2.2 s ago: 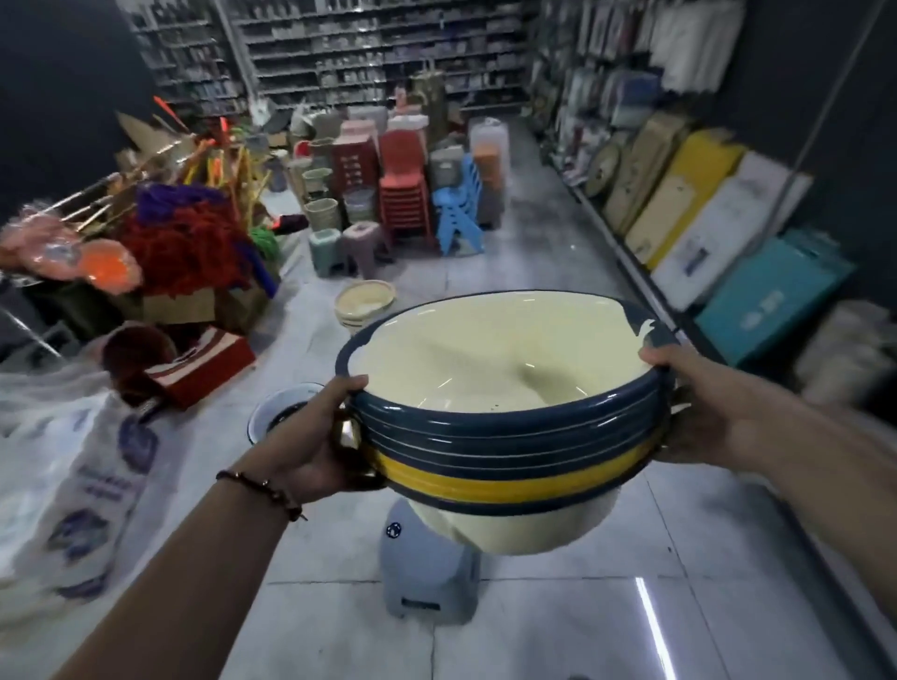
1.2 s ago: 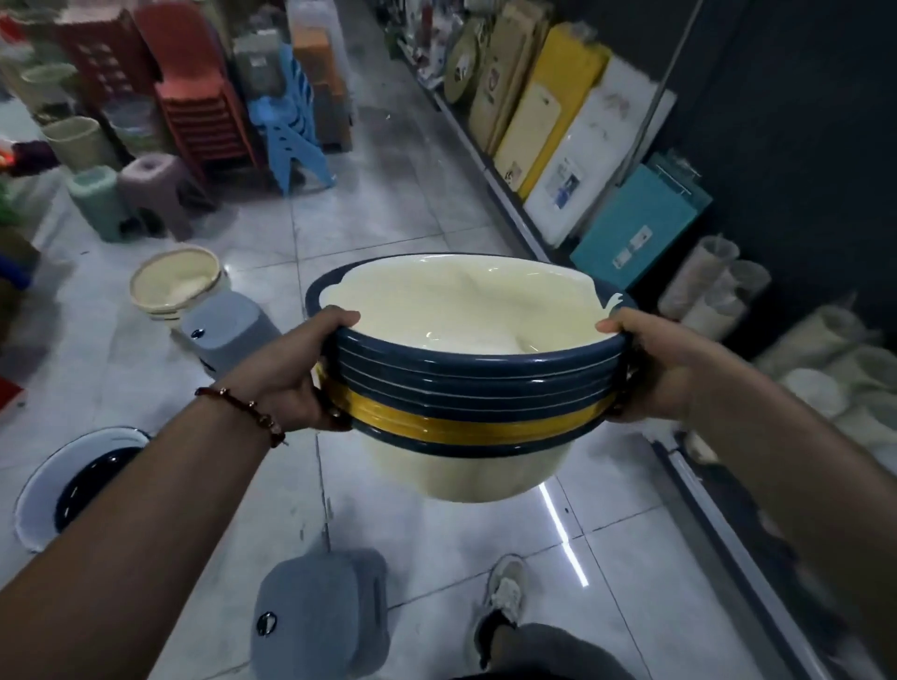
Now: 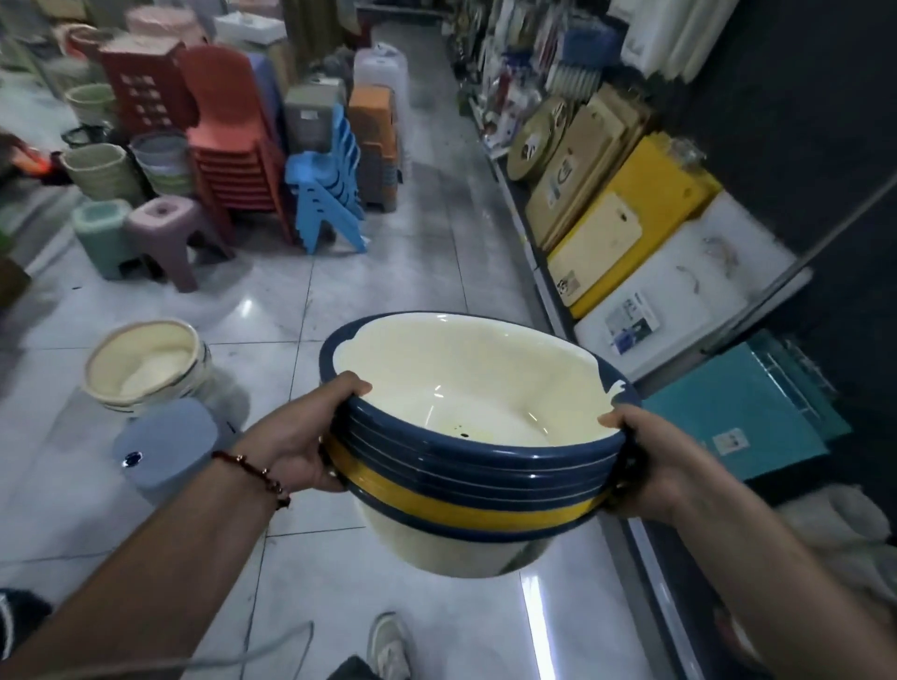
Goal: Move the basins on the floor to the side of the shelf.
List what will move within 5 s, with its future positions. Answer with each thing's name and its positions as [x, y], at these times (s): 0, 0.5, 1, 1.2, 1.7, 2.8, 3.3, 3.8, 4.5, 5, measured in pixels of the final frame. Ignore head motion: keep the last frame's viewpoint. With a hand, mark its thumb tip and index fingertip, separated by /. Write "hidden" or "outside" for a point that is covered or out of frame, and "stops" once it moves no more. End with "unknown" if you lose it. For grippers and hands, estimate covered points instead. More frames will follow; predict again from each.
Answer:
stack of blue- and yellow-rimmed cream basins: [474, 432] [510, 280] [510, 152] [485, 129] [463, 73] [437, 26] [438, 5] outside outside outside
left hand: [373, 393]/[362, 406] [445, 245]/[434, 258] [450, 130]/[437, 150] [430, 110]/[422, 129] [420, 56]/[416, 75] [408, 16]/[406, 32] outside/[411, 5] outside outside outside
right hand: [589, 429]/[589, 434] [588, 277]/[586, 292] [571, 133]/[566, 151] [539, 108]/[536, 120] [508, 63]/[508, 73] [466, 14]/[465, 25] [464, 1]/[462, 7] outside/[477, 7] outside outside

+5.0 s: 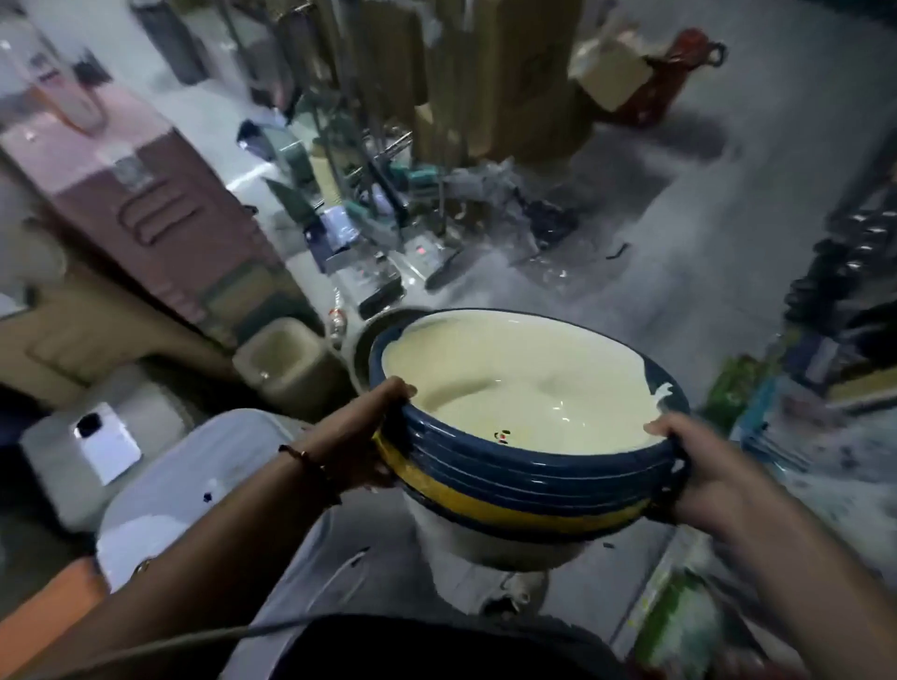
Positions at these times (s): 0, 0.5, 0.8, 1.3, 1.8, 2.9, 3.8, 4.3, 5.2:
stack of blue- and yellow-rimmed cream basins: [521, 428] [439, 331] [402, 305] [401, 345] [405, 348] hidden hidden hidden hidden
left hand: [423, 390]/[419, 420] [375, 340]/[380, 359] [360, 331]/[357, 346] [399, 390]/[392, 395] [373, 389]/[342, 373] outside unknown
right hand: [633, 435]/[636, 436] [503, 299]/[507, 300] [458, 282]/[459, 282] [455, 332]/[451, 327] [450, 324]/[451, 305] outside unknown

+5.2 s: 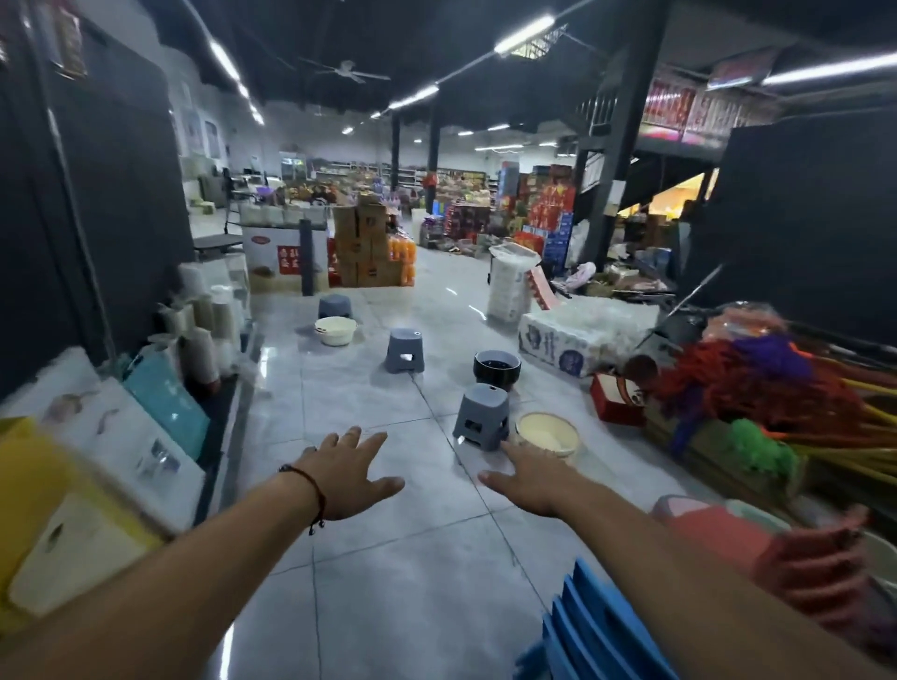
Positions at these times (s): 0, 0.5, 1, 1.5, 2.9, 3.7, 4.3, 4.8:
left hand: [404, 477]/[383, 425] [433, 422]/[426, 398] [461, 363]/[458, 357] [468, 336]/[467, 327] [379, 280]/[372, 275] [339, 265]/[332, 262] [320, 263]/[317, 263] [326, 278]/[325, 279]
right hand: [479, 470]/[500, 434] [478, 432]/[508, 424] [495, 386]/[516, 383] [501, 351]/[519, 350] [407, 278]/[410, 274] [359, 266]/[360, 264] [340, 266]/[344, 265] [343, 281]/[349, 283]

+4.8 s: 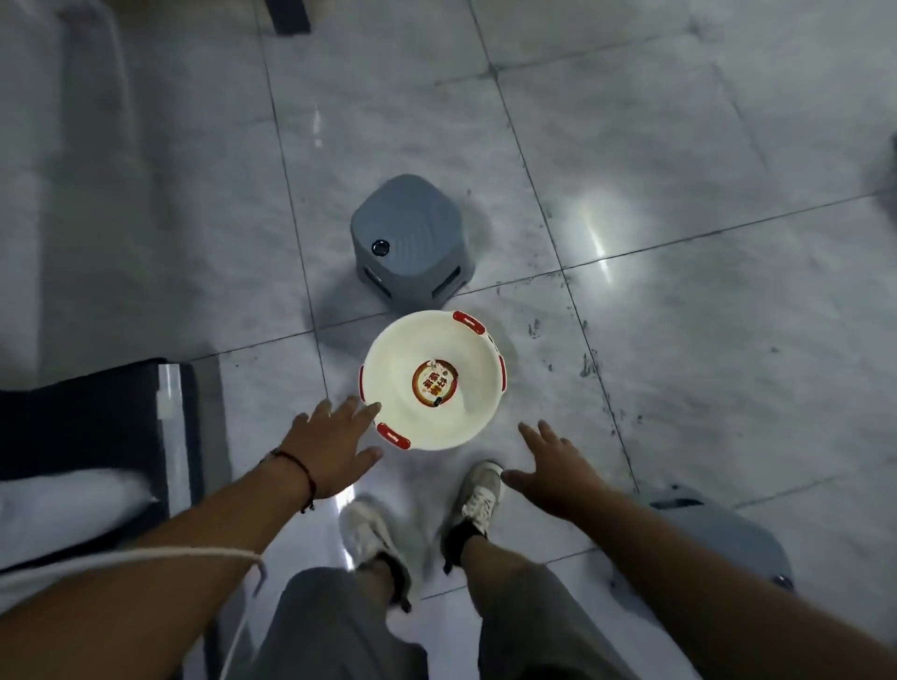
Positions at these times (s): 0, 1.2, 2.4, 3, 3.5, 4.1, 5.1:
stack of white basins with red handles: [433, 380] [541, 353] hidden hidden hidden hidden hidden
left hand: [385, 445]/[376, 398] [471, 286]/[461, 312] unknown
right hand: [500, 470]/[522, 417] [604, 434]/[603, 431] unknown

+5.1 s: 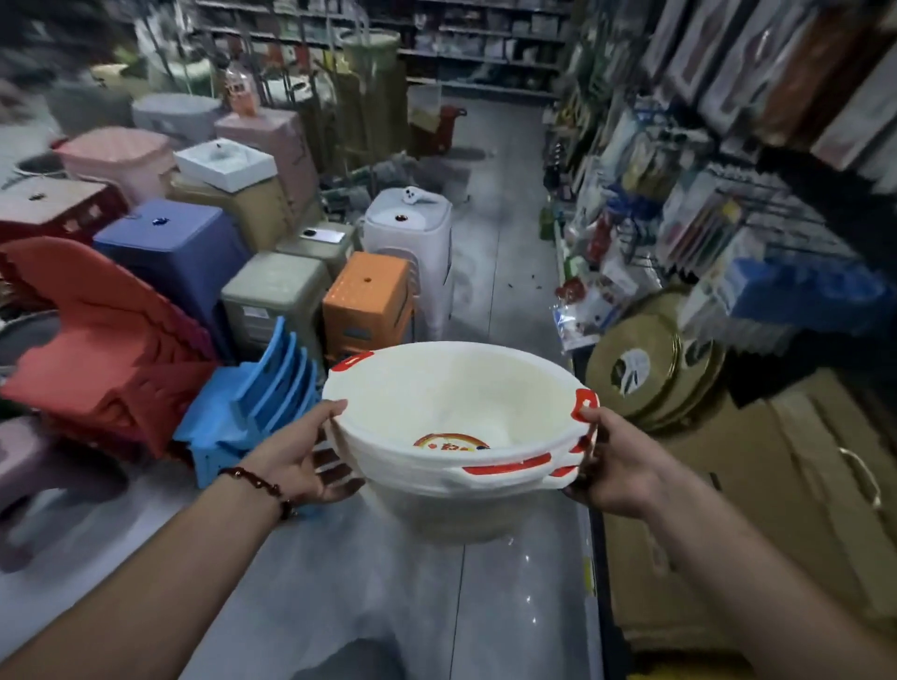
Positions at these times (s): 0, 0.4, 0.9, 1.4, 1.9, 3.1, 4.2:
stack of white basins with red handles: [457, 432] [469, 291] [516, 229] [522, 172] [488, 150] [404, 231] [429, 108]
left hand: [354, 408]/[350, 428] [402, 266]/[401, 279] [470, 198]/[466, 216] [482, 159]/[483, 166] [452, 137]/[453, 139] [415, 236]/[416, 244] [401, 84]/[379, 75]
right hand: [571, 418]/[572, 436] [539, 279]/[529, 294] [561, 224]/[555, 233] [557, 164]/[554, 173] [515, 146]/[520, 142] [422, 214]/[423, 214] [387, 78]/[365, 73]

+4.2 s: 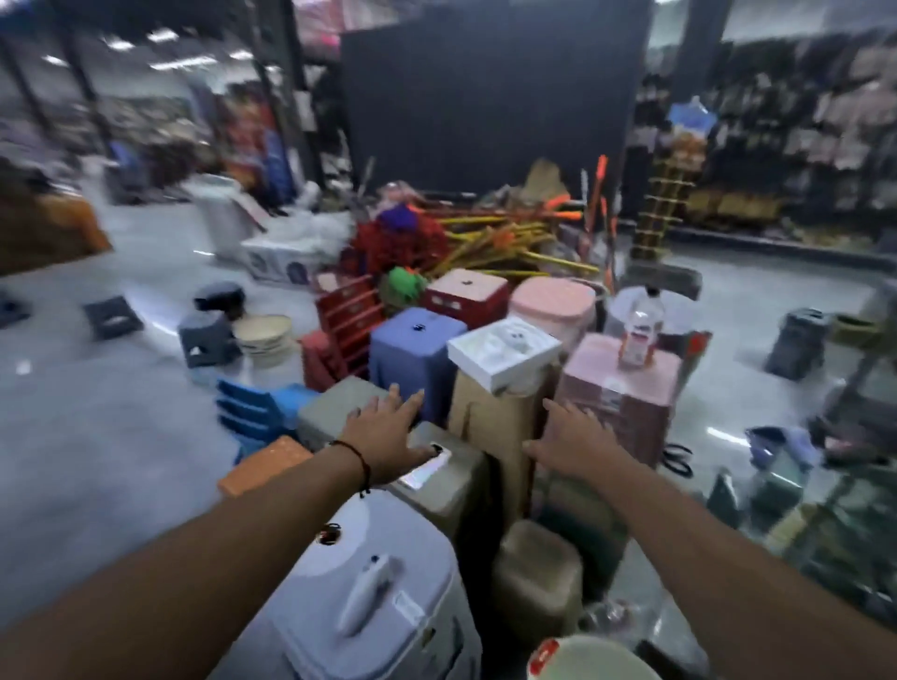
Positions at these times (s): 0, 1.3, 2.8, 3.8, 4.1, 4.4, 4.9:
left hand: [437, 446]/[421, 386] outside [120, 272]/[125, 264] [210, 273]/[217, 272] [233, 300]/[237, 301] [245, 321]/[237, 329] [244, 319]/[248, 324]
right hand: [521, 442]/[544, 403] [55, 380]/[89, 357] [163, 270]/[180, 263] [232, 277]/[245, 277] [254, 299]/[267, 304] [273, 327]/[281, 338] [278, 323]/[279, 328]

